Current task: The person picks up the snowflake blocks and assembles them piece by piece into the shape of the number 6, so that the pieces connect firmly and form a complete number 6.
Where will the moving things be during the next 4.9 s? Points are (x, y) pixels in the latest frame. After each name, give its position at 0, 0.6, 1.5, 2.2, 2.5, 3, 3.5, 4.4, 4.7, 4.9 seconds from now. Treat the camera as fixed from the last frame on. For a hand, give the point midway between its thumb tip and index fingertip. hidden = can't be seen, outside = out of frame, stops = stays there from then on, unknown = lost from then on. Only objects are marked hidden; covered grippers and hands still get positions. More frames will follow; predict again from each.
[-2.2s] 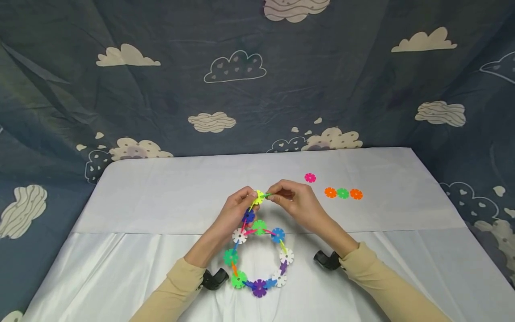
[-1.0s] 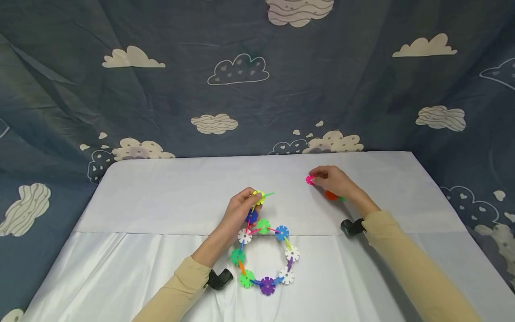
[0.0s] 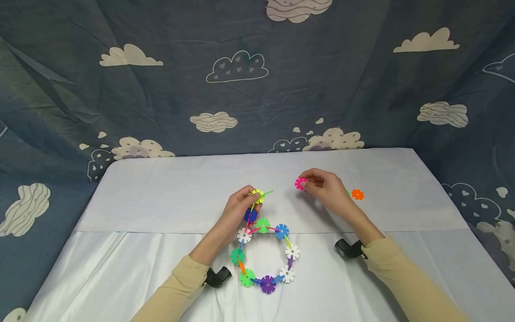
multicolored snowflake block assembly: (263, 225) (263, 226) (262, 225) (263, 226) (263, 226) (259, 227) (258, 227) (252, 231) stops
pink snowflake block: (301, 183) (286, 189) (280, 188) (278, 189) (277, 190) (269, 189) (268, 191) (257, 192) stops
orange snowflake block: (332, 192) (332, 192) (332, 192) (332, 192) (332, 192) (332, 192) (332, 192) (329, 191) (307, 192) (292, 192)
right hand: (307, 182) (293, 187) (286, 185) (285, 186) (283, 188) (283, 186) (330, 182) (331, 192) (310, 193) (296, 191)

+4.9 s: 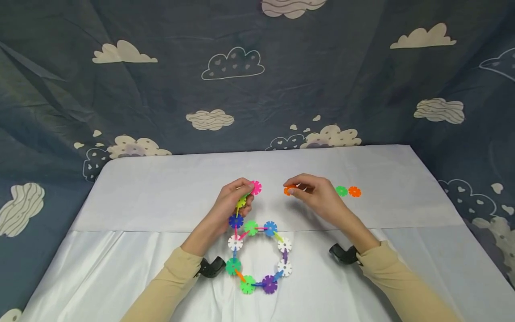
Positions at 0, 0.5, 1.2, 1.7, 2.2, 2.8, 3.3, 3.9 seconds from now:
orange snowflake block: (289, 190) (271, 185) (268, 183) stops
green snowflake block: (341, 191) (341, 191) (341, 191) (341, 191) (341, 191) (341, 191) (342, 190) (317, 184)
right hand: (293, 189) (279, 188) (276, 187) (274, 188) (297, 189) (345, 189) (345, 191) (321, 185)

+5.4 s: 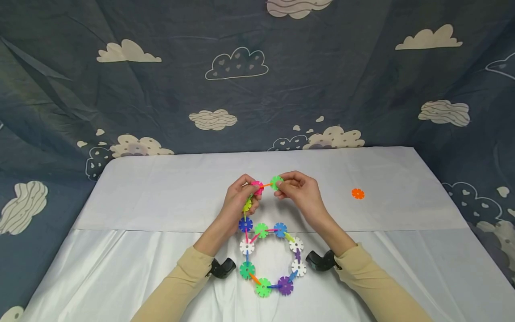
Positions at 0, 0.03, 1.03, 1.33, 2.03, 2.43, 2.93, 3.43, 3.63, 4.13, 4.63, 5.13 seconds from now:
green snowflake block: (277, 182) (277, 182) (276, 187) stops
orange snowflake block: (358, 193) (358, 193) (358, 193) (358, 193) (358, 194) (358, 194) (358, 194) (333, 193) (321, 191) (294, 189) (286, 192) (287, 190)
left hand: (265, 187) (265, 187) (270, 187) (271, 188) (270, 188) (275, 191) stops
right hand: (285, 181) (285, 181) (285, 184) (294, 186) (352, 191) (366, 192) (364, 194) (340, 192) (327, 192) (302, 192) (295, 195) (293, 193)

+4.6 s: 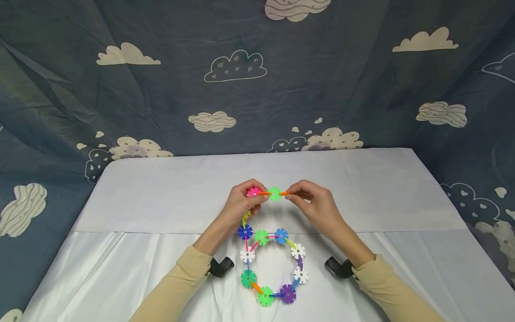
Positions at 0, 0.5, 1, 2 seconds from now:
multicolored snowflake block assembly: (262, 238) (264, 238) (260, 238) (262, 220)
left hand: (275, 194) (275, 195) (267, 194) (262, 180)
right hand: (293, 196) (292, 194) (296, 231) (295, 221)

